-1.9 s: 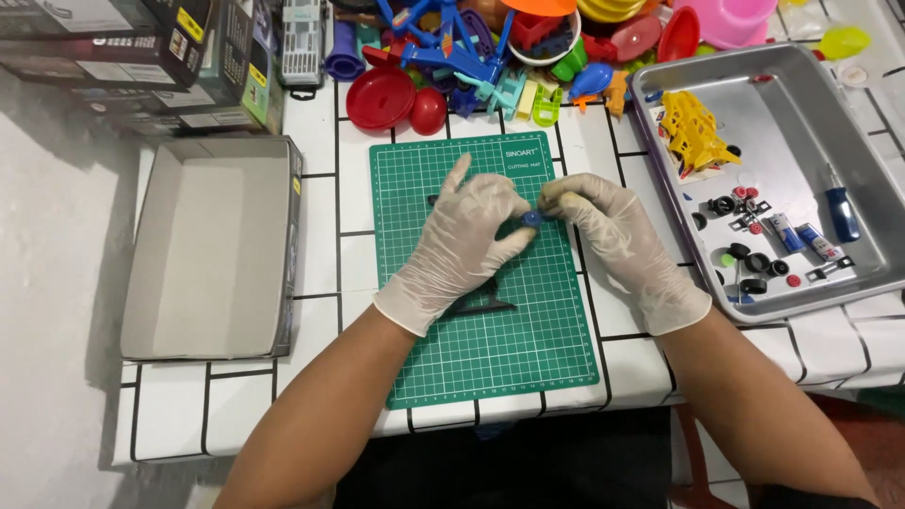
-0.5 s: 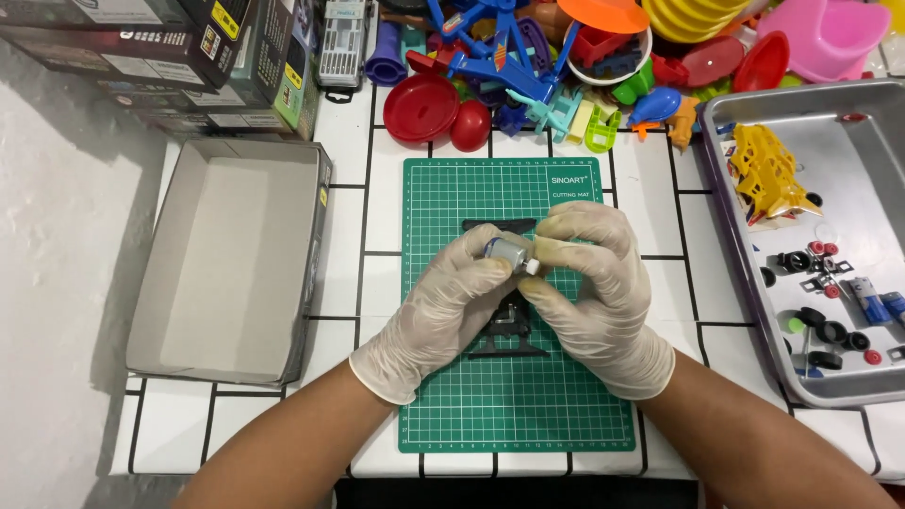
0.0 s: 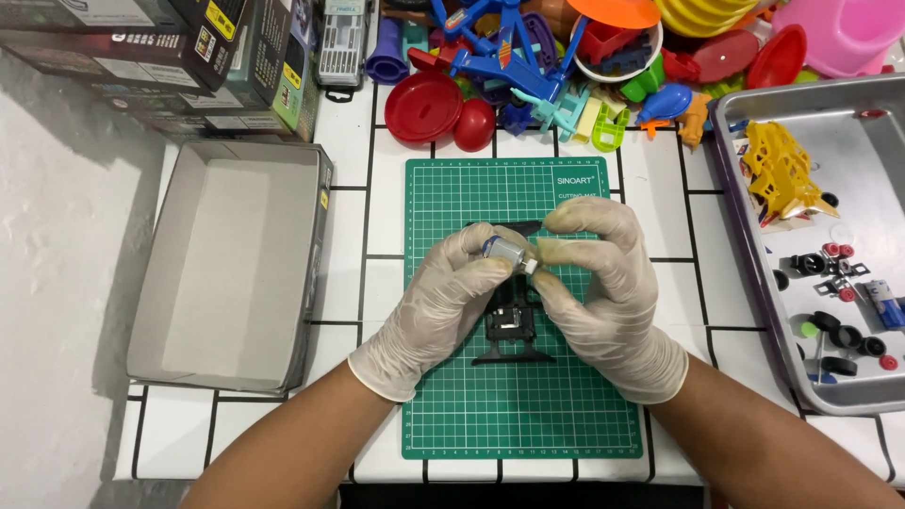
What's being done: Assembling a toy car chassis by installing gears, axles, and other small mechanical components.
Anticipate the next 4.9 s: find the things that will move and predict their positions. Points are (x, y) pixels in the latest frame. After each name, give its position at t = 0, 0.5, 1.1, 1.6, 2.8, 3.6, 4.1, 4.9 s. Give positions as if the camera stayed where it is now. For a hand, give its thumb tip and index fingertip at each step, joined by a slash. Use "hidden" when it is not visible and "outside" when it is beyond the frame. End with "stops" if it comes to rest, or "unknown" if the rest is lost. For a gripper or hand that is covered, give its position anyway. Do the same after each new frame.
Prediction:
small silver motor with blue end cap: (509, 254) (483, 220) (472, 222) (448, 206) hidden hidden (543, 283) (479, 217)
black toy car chassis: (509, 303) (509, 303) (509, 303) (469, 281) (459, 232) stops
left hand: (518, 261)/(506, 267) (502, 229)/(487, 229) (483, 236)/(467, 237) (457, 217)/(444, 219) (542, 294)/(531, 278) (539, 296)/(526, 286) (540, 293)/(528, 274) (472, 221)/(491, 220)
right hand: (528, 265)/(539, 247) (572, 239)/(538, 226) (539, 261)/(507, 265) (537, 260)/(498, 257) (533, 281)/(540, 292) (533, 284)/(546, 294) (554, 244)/(544, 267) (543, 252)/(554, 166)

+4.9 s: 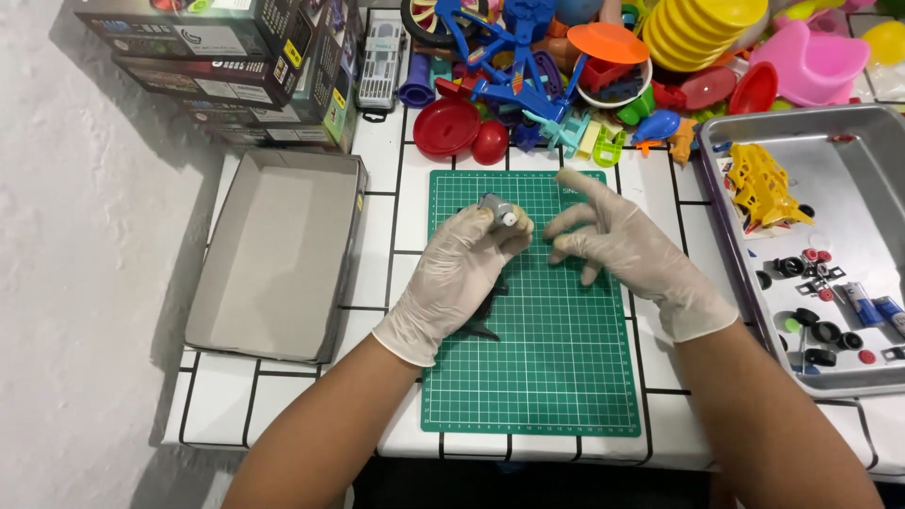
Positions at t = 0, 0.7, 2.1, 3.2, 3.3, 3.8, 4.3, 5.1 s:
small silver motor with blue end cap: (498, 211) (526, 225) (536, 229) (560, 203) (560, 203) (540, 237) (538, 239) (529, 239)
black toy car chassis: (485, 304) (485, 304) (485, 304) (503, 273) (507, 273) stops
left hand: (492, 214)/(508, 213) (526, 233)/(533, 232) (548, 245)/(526, 225) (476, 260)/(467, 256) (482, 258)/(470, 253) (549, 248)/(533, 213) (539, 248)/(535, 208) (536, 248)/(532, 207)
right hand: (552, 247)/(561, 176) (531, 248)/(547, 221) (548, 236)/(545, 218) (559, 224)/(553, 198) (558, 223)/(552, 196) (534, 247)/(538, 216) (530, 254)/(550, 226) (527, 255)/(543, 218)

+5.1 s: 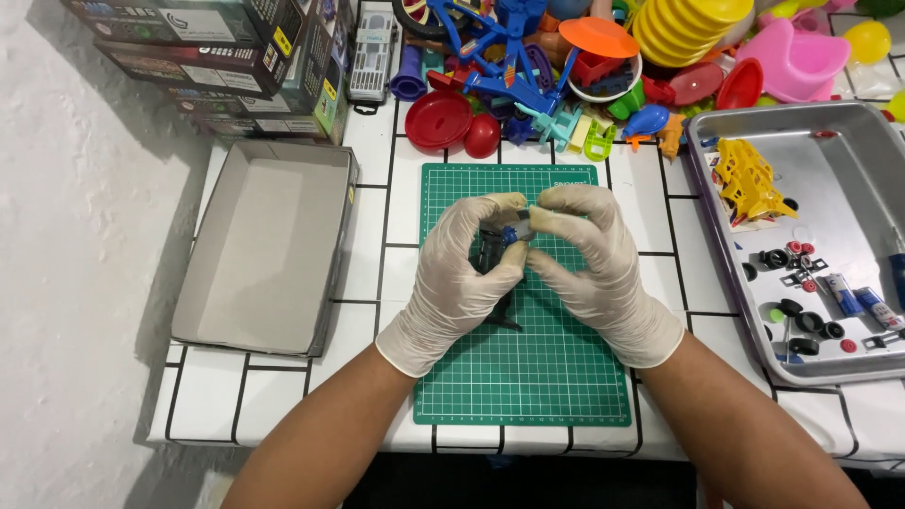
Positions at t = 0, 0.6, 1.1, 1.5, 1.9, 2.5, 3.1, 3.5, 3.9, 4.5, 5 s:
small silver motor with blue end cap: (518, 232) (522, 226) (529, 230) (507, 277) (503, 285) stops
left hand: (524, 241)/(520, 199) (476, 201)/(493, 189) (459, 273)/(458, 266) (468, 280)/(466, 272) (479, 283)/(482, 271) (486, 285)/(482, 274) (486, 286)/(484, 278) (485, 281)/(486, 274) (488, 283)/(485, 278) (484, 284)/(490, 275) (478, 281)/(487, 275)
right hand: (516, 248)/(531, 211) (517, 242)/(523, 208) (531, 240)/(520, 219) (508, 287)/(496, 268) (511, 292)/(496, 279) (509, 292)/(497, 281) (506, 295)/(493, 284) (504, 294)/(496, 285) (501, 292)/(496, 284) (511, 282)/(498, 277) (518, 259)/(512, 259)

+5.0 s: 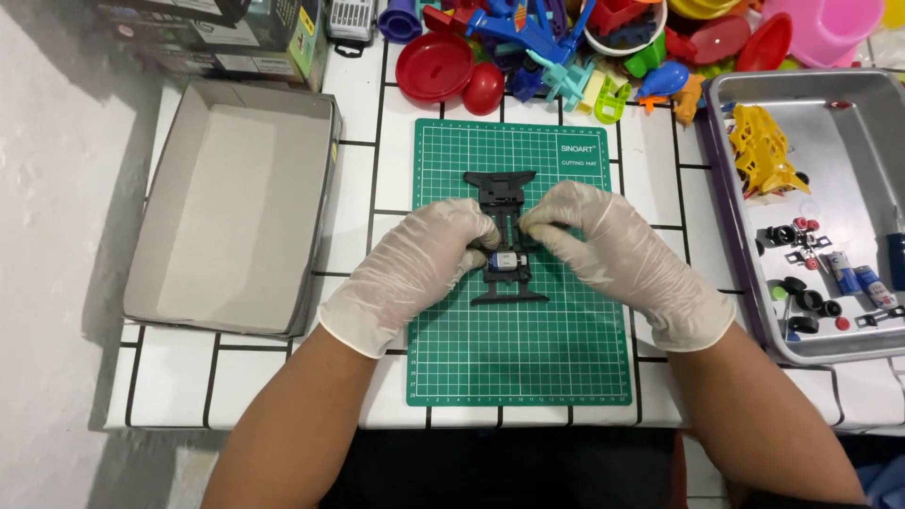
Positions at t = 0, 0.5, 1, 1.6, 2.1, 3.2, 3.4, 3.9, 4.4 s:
small silver motor with blue end cap: (505, 260) (510, 261) (508, 258) (526, 210) (545, 190) (532, 184) stops
black toy car chassis: (505, 238) (507, 234) (507, 236) (534, 177) (557, 155) (544, 145) (543, 144) (535, 140) (535, 147)
left hand: (482, 254)/(491, 248) (503, 260)/(493, 253) (501, 253)/(480, 236) (533, 207)/(507, 186) (552, 209)/(520, 146) (535, 195)/(520, 179) (534, 193)/(521, 178) (534, 184)/(522, 163) (523, 185)/(521, 168)
right hand: (529, 231)/(521, 231) (521, 258)/(513, 255) (547, 257)/(542, 234) (549, 209)/(552, 182) (531, 201)/(545, 163) (538, 193)/(543, 164) (540, 195)/(542, 165) (552, 192)/(553, 161) (549, 191)/(553, 170)

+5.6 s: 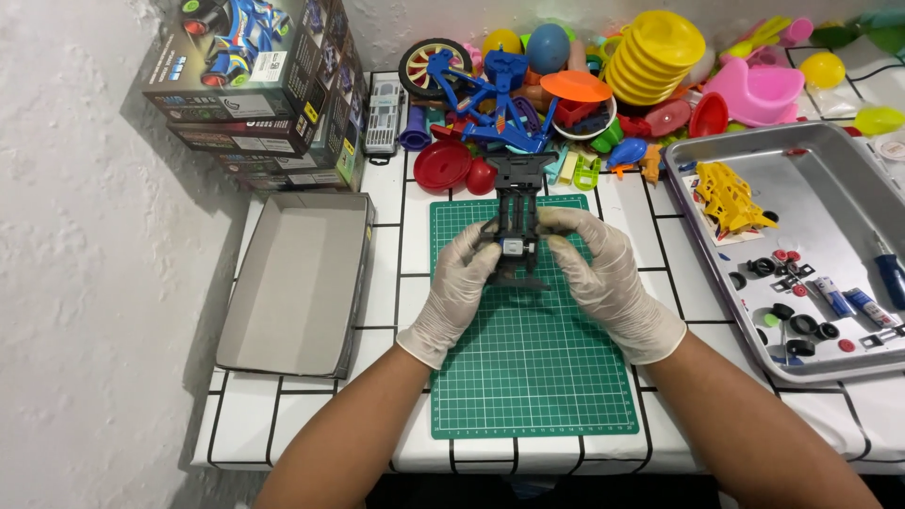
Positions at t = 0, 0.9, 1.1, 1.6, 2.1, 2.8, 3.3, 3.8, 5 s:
small silver motor with blue end cap: (511, 246) (510, 237) (515, 239) (517, 239) (529, 250) (517, 257) (518, 291) (518, 301) (520, 305)
black toy car chassis: (516, 221) (504, 212) (508, 209) (512, 211) (523, 225) (523, 239) (515, 275) (516, 284) (516, 288)
left hand: (505, 242)/(512, 232) (502, 237)/(505, 218) (499, 235)/(506, 220) (500, 236)/(506, 223) (512, 245)/(509, 225) (502, 242)/(503, 229) (504, 278)/(498, 277) (500, 284)/(497, 283) (492, 260)/(495, 228)
right hand: (544, 233)/(535, 218) (533, 252)/(524, 214) (526, 254)/(522, 218) (527, 250)/(527, 208) (532, 243)/(530, 215) (537, 253)/(539, 229) (534, 283)/(523, 265) (534, 289)/(523, 273) (524, 269)/(513, 244)

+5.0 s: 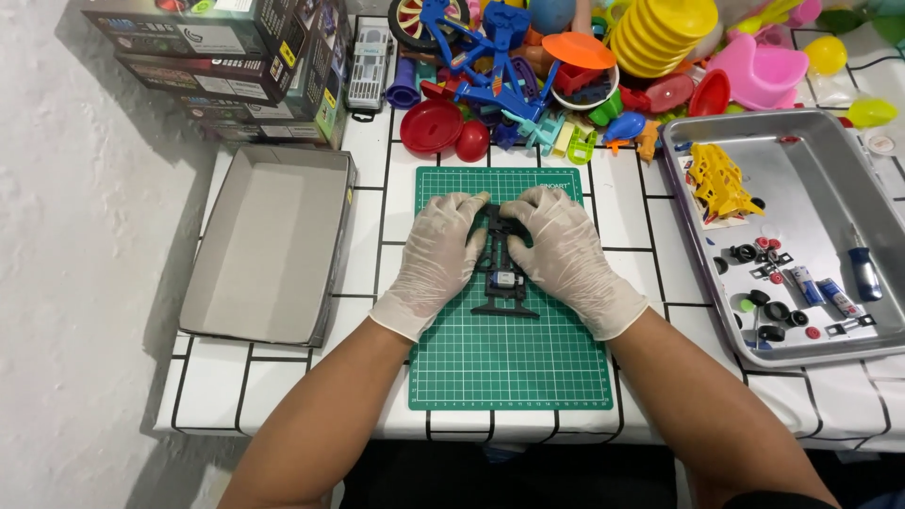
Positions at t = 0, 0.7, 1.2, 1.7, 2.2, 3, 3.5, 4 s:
left hand: (480, 230)/(486, 196) (481, 229)/(485, 196) (481, 230)/(489, 196) (484, 237)/(491, 205) (483, 229)/(494, 202) (493, 212)/(490, 183) stops
right hand: (513, 240)/(504, 214) (527, 230)/(506, 214) (543, 228)/(520, 232) (537, 245)/(514, 239) (559, 209)/(531, 199) (561, 187)/(556, 180) stops

